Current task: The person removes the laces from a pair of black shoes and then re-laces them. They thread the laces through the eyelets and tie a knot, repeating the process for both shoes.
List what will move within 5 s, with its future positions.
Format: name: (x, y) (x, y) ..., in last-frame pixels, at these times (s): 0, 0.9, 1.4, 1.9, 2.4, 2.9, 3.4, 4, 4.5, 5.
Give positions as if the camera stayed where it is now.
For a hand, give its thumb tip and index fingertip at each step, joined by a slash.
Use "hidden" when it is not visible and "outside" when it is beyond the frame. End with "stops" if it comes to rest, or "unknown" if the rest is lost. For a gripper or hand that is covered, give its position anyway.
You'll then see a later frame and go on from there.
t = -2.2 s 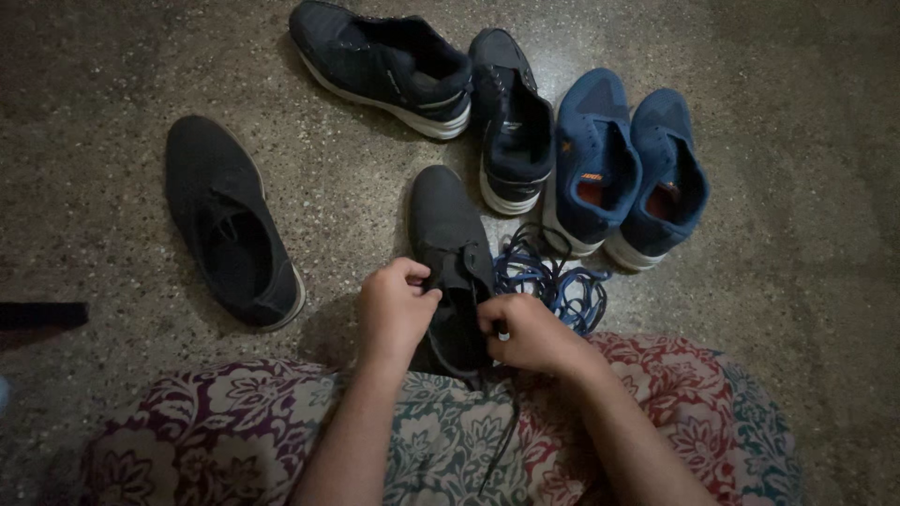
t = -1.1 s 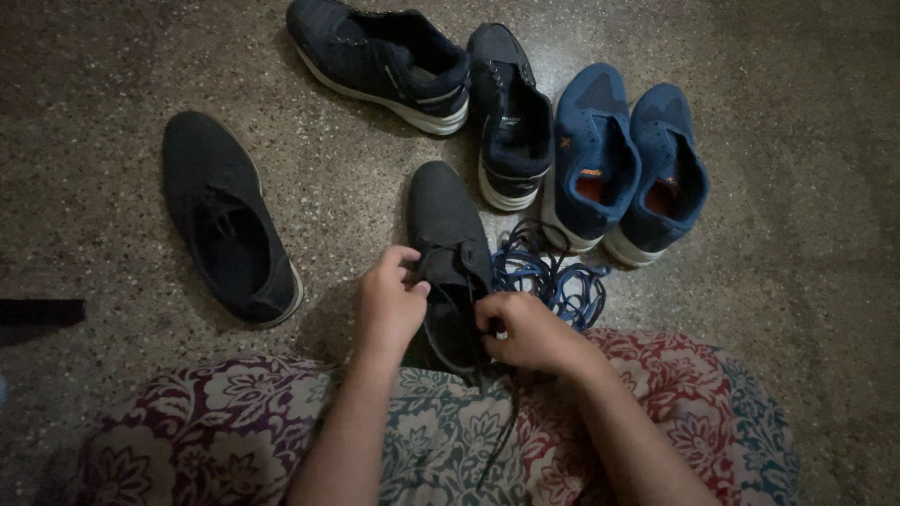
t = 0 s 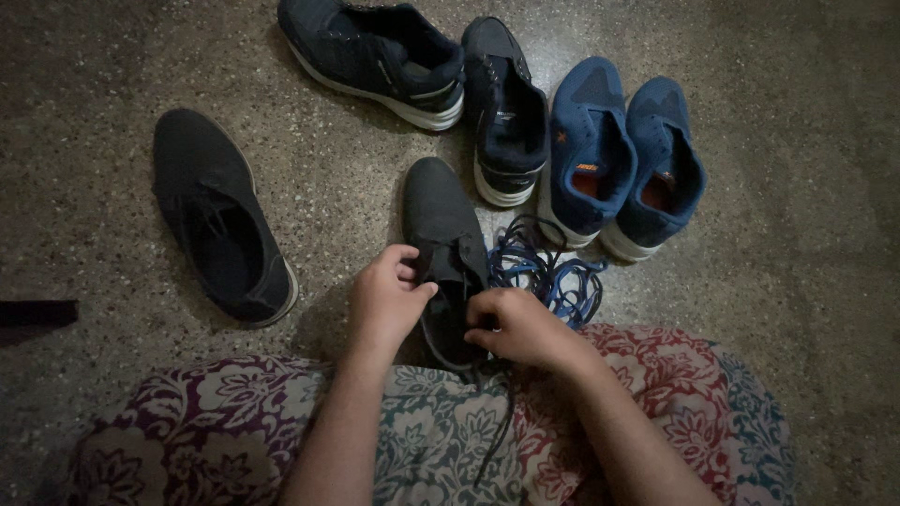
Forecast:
black shoelace: (470, 323) (469, 322) (471, 318) (482, 293) (484, 267) (453, 264) (424, 253) (435, 259) (435, 255) (453, 253)
left hand: (433, 289)/(414, 255) (435, 287)/(408, 264) (436, 286)/(409, 264) (432, 288)/(408, 264) (419, 268)/(423, 251) (391, 268)/(413, 238) (362, 236)/(334, 234) (407, 275)/(392, 269) (388, 204)/(419, 215) (445, 235)/(454, 211)
right hand: (471, 340)/(473, 325) (469, 345)/(472, 323) (482, 338)/(473, 321) (500, 313)/(502, 300) (581, 259)/(587, 249) (666, 260)/(638, 260) (658, 260)/(625, 258) (608, 260)/(584, 262) (596, 261)/(572, 257) (482, 264)/(468, 245)

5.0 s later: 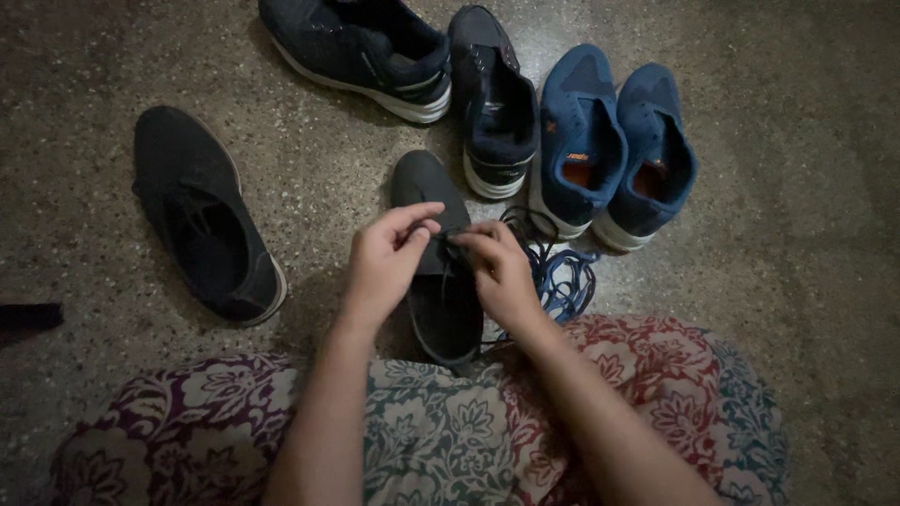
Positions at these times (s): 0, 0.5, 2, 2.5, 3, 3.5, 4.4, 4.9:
black shoelace: (440, 245) (444, 251) (438, 240) (454, 239) (456, 244) (463, 238) (469, 249) (473, 241)
left hand: (431, 227)/(440, 203) (451, 261)/(441, 228) (417, 228)/(416, 217) (448, 246)/(443, 236) (443, 247)/(442, 242) (453, 268)/(409, 197) (432, 271)/(405, 221) (429, 273)/(413, 245)
right hand: (470, 255)/(456, 237) (476, 239)/(477, 228) (446, 265)/(460, 235) (485, 245)/(482, 224) (483, 246)/(478, 227) (559, 211)/(557, 213) (505, 284)/(510, 278) (524, 244)/(522, 233)

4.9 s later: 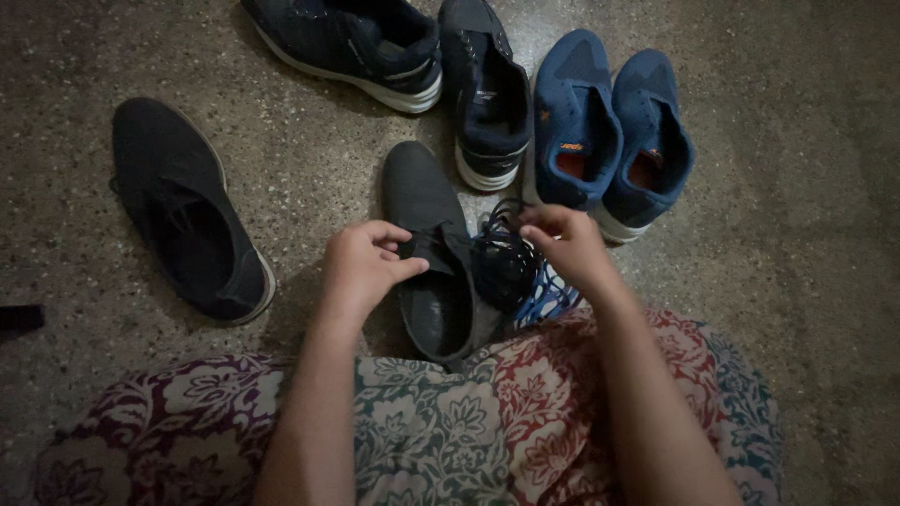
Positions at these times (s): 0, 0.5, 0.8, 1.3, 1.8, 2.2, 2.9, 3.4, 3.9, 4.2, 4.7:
black shoelace: (467, 236) (466, 239) (478, 238) (524, 220) (433, 243) (415, 245) (406, 237) (408, 246) (430, 241) (425, 242) (425, 247)
left hand: (422, 270)/(406, 241) (423, 271)/(405, 239) (425, 270)/(405, 238) (423, 269)/(403, 240) (408, 265)/(404, 226) (400, 264)/(399, 230) (363, 241)/(376, 219) (298, 197)/(294, 177) (388, 247)/(395, 240) (382, 243)/(370, 243) (351, 249)/(335, 261)
right hand: (519, 239)/(518, 228) (507, 269)/(505, 251) (557, 250)/(557, 242) (764, 174)/(764, 172) (441, 251)/(431, 242) (426, 261)/(419, 254) (442, 248)/(440, 232) (484, 235)/(480, 221) (468, 250)/(468, 223) (460, 259)/(466, 226) (482, 246)/(483, 245)

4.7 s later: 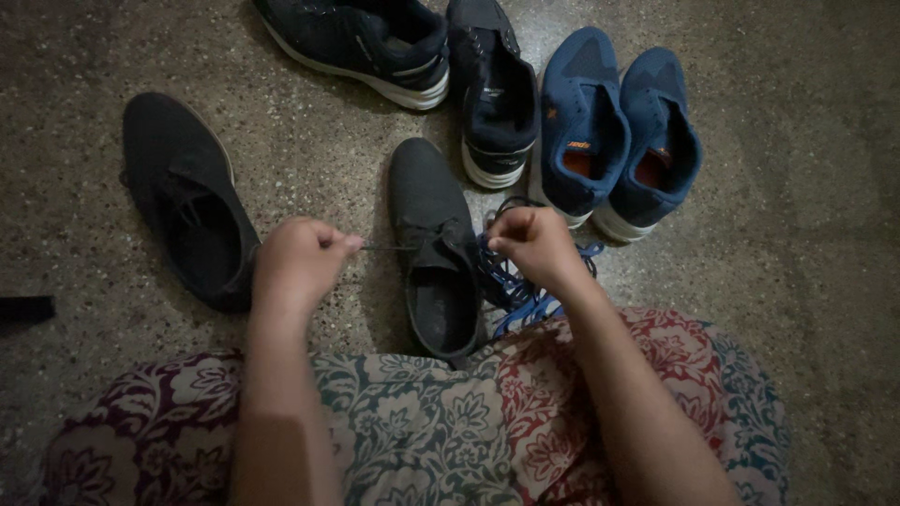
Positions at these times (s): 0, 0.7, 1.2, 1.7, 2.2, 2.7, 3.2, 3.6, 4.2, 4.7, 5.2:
black shoelace: (432, 243) (437, 235) (441, 233) (446, 235) (466, 233) (467, 224) (460, 222) (455, 227) (439, 219) (426, 224) (427, 221)
left hand: (358, 244)/(342, 256) (348, 180)/(368, 221) (336, 187)/(367, 195) (406, 208)/(411, 189) (455, 234)/(463, 220) (459, 227)/(463, 208) (454, 220)/(448, 213) (449, 210)/(454, 210) (333, 181)/(340, 191) (354, 196)/(310, 185) (408, 220)/(408, 214)
right hand: (489, 243)/(490, 242) (531, 231)/(519, 203) (519, 209)/(510, 200) (501, 212)/(504, 196) (480, 229)/(480, 215) (479, 226)/(478, 225) (472, 231)/(464, 221) (460, 250)/(463, 225) (549, 180)/(547, 181) (525, 203)/(540, 170) (441, 241)/(449, 219)

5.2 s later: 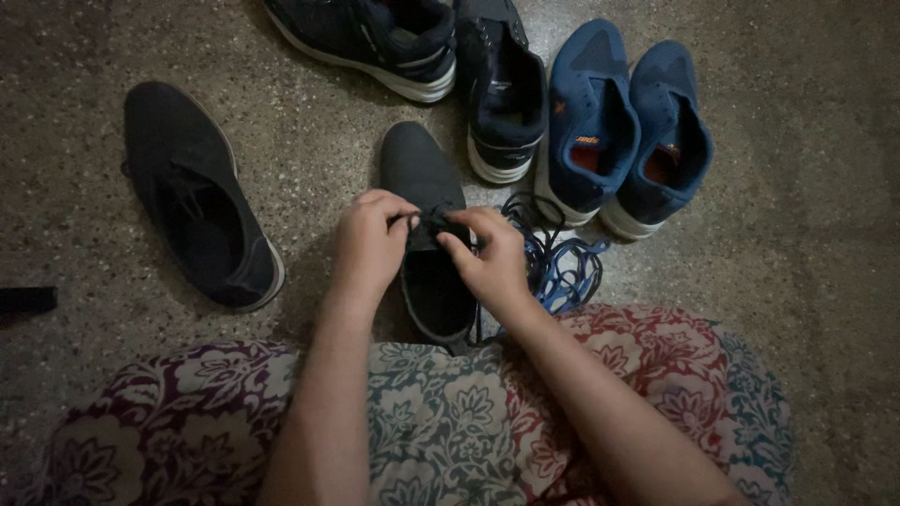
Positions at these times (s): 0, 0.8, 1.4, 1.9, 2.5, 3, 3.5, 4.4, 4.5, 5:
dark grey casual shoe: (429, 233) (428, 230) (428, 230) (444, 254) stops
black shoelace: (429, 218) (428, 218) (431, 223) (462, 226) (456, 228) (455, 229) (457, 235) (450, 236) (447, 235) (439, 233)
left hand: (411, 216)/(410, 210) (373, 211)/(370, 210) (386, 200)/(389, 205) (449, 210)/(457, 220) (446, 220)/(448, 210) (448, 222)/(444, 218) (456, 245)/(447, 236) (446, 229)/(439, 223) (442, 227)/(437, 220) (433, 229)/(435, 224)
right hand: (444, 237)/(451, 216) (490, 219)/(496, 217) (503, 243)/(498, 242) (482, 208)/(471, 212) (466, 227)/(474, 215) (461, 233)/(459, 226) (463, 221)/(465, 223) (456, 242)/(457, 238) (456, 239)/(459, 231) (452, 244)/(443, 233)

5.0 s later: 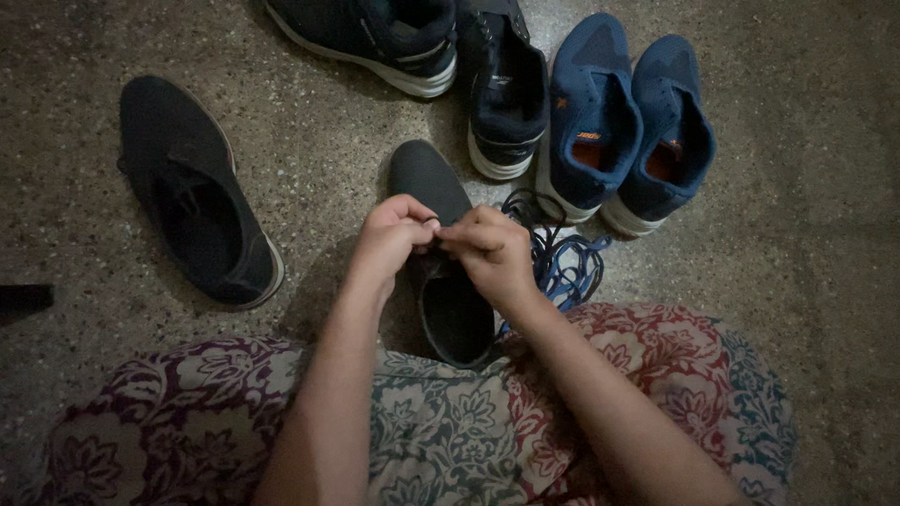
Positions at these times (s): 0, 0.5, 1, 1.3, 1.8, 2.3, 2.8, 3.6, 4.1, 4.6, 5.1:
black shoelace: (437, 232) (438, 235) (435, 250) (436, 251) (435, 251) (440, 254) (451, 253) (438, 249) (445, 252) (441, 250) (438, 249)
left hand: (432, 227)/(433, 222) (435, 218)/(433, 219) (417, 221)/(415, 218) (410, 220)/(407, 216) (405, 217)/(403, 213) (401, 219)/(396, 204) (451, 239)/(441, 230) (418, 227)/(412, 218) (432, 240)/(426, 228) (418, 221)/(419, 213) (402, 219)/(415, 215)
right hand: (451, 242)/(442, 232) (449, 247)/(448, 238) (457, 289)/(456, 279) (460, 300)/(457, 287) (466, 298)/(464, 288) (488, 290)/(480, 279) (461, 261)/(459, 252) (455, 276)/(463, 257) (465, 273)/(462, 258) (477, 280)/(469, 277) (488, 298)/(467, 292)

